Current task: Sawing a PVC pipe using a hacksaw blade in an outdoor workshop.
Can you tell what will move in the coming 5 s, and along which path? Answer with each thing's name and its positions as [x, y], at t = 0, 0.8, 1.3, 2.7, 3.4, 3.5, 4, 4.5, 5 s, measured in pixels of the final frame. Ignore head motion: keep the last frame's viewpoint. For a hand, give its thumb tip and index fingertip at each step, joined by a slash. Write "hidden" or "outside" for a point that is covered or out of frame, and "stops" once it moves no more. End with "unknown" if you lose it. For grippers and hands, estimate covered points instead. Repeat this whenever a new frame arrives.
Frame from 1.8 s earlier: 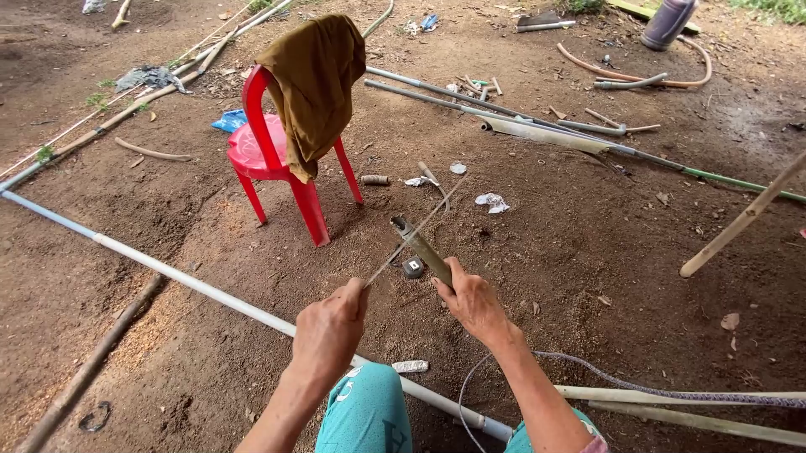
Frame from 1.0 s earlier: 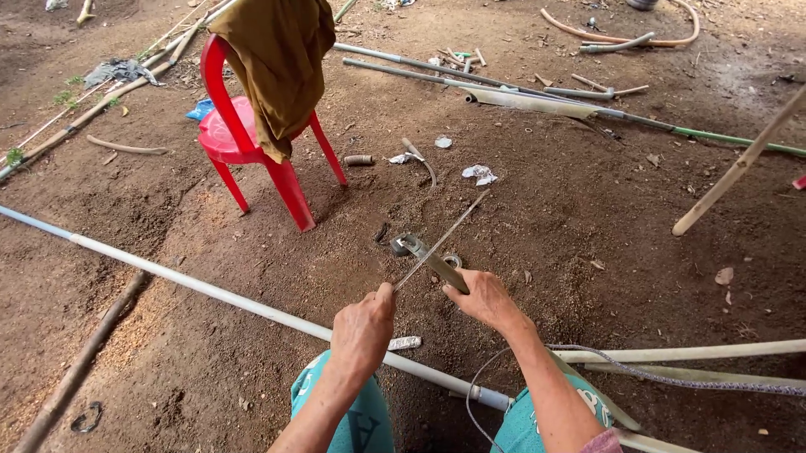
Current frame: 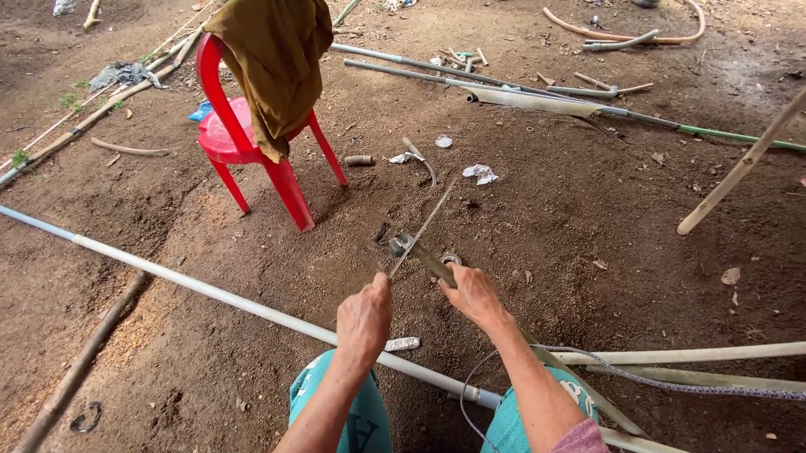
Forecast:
grey-green PVC pipe: [529, 340] [529, 332] [527, 331] [513, 327] [525, 320] [523, 319] [529, 328] stops
left hand: [381, 292]/[383, 298] [377, 302]/[382, 309] [380, 297]/[385, 303] [386, 294]/[388, 299] [383, 301]/[391, 305] [380, 298]/[387, 300] [388, 287]/[395, 290] [390, 286]/[398, 286] [376, 293]/[386, 288]
right hand: [444, 282]/[445, 272] [443, 282]/[446, 281] [441, 283]/[446, 277] [428, 269]/[434, 264] [443, 259]/[450, 257] [443, 259]/[450, 257] [447, 265]/[454, 263] stops

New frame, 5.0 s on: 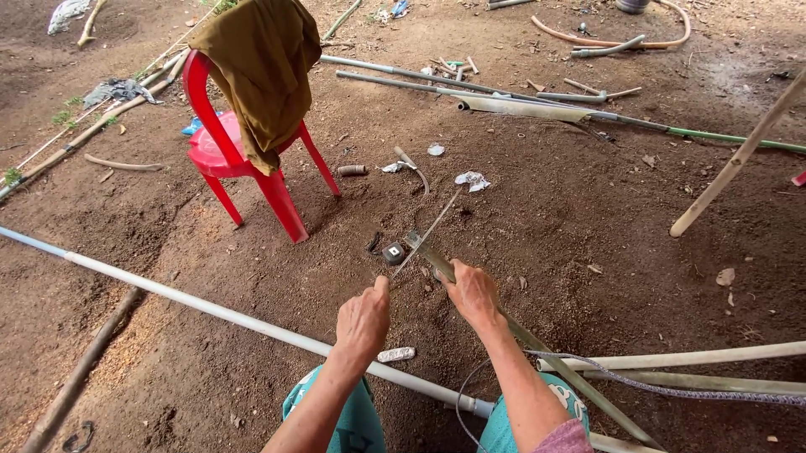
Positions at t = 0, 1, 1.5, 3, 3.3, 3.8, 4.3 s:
right hand: [442, 274]/[449, 274] [443, 274]/[447, 274] [435, 281]/[440, 279] [437, 283]/[443, 288] [435, 285]/[441, 293] [438, 281]/[438, 274] [444, 280]/[449, 283]

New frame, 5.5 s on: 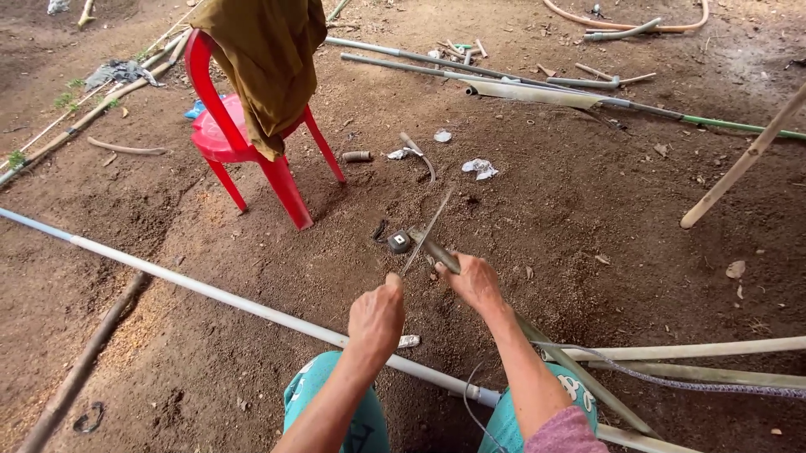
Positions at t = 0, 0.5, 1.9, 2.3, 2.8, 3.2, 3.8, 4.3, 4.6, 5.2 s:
left hand: [384, 298]/[393, 300] [385, 307]/[394, 307] [381, 301]/[389, 301] [378, 295]/[382, 299] [384, 289]/[390, 291] [383, 283]/[389, 289] [386, 290]/[392, 293] [384, 288]/[389, 290] [389, 292]/[393, 294] [380, 283]/[383, 285]

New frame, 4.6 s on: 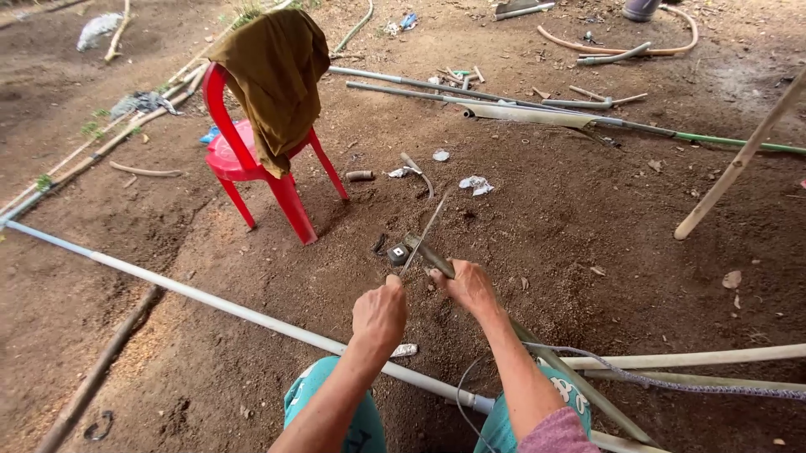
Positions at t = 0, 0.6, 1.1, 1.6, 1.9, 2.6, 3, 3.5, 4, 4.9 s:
thin hacksaw blade: [423, 235] [422, 235] [429, 230] [427, 227] [431, 228] [432, 226] [431, 228] [436, 220] stops
left hand: [389, 298]/[392, 300] [380, 290]/[383, 293] [393, 281]/[396, 285] [392, 285]/[395, 290] [393, 283]/[395, 286] [390, 280]/[394, 283] [386, 283]/[390, 285] [397, 275]/[402, 278] stops

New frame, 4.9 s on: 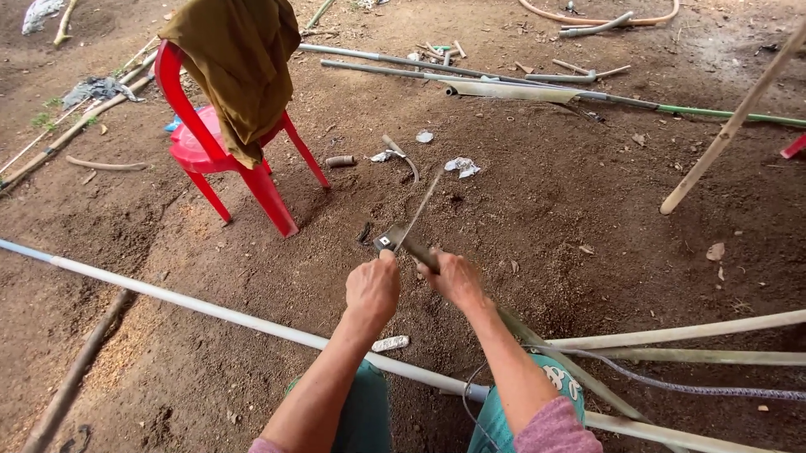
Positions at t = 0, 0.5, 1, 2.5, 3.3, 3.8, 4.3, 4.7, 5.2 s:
thin hacksaw blade: [418, 214] [416, 213] [415, 213] [409, 217] [406, 226] [409, 225] stops
left hand: [380, 271]/[384, 275] [380, 272]/[382, 276] [381, 268]/[384, 273] [375, 276]/[377, 279] [368, 284]/[371, 288] [371, 281]/[375, 285] [369, 283]/[373, 287] [374, 285]/[380, 290] [369, 283]/[373, 288]
right hand: [426, 261]/[430, 268] [425, 261]/[428, 265] [423, 264]/[427, 267] [414, 271]/[417, 278] [422, 268]/[428, 272] stops

